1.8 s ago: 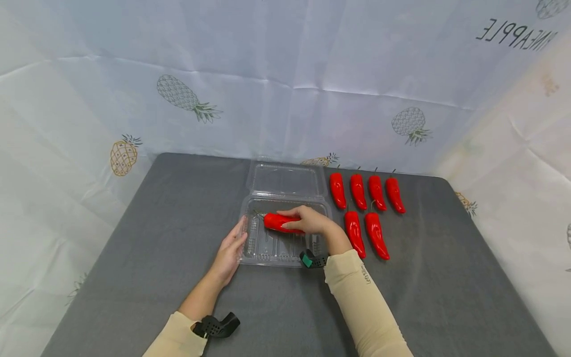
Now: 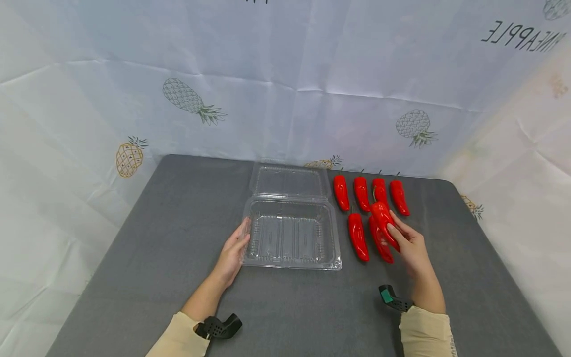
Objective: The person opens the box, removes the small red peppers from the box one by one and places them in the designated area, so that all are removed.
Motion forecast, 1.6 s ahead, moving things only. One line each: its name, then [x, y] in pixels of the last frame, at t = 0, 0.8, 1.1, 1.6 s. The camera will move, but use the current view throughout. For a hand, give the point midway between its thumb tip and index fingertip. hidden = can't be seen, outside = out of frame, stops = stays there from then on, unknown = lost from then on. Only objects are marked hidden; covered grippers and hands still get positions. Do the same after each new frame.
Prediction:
small red pepper: [385, 224] [403, 231] [402, 234] [397, 235]
right hand: [391, 220] [411, 226] [410, 230] [406, 231]

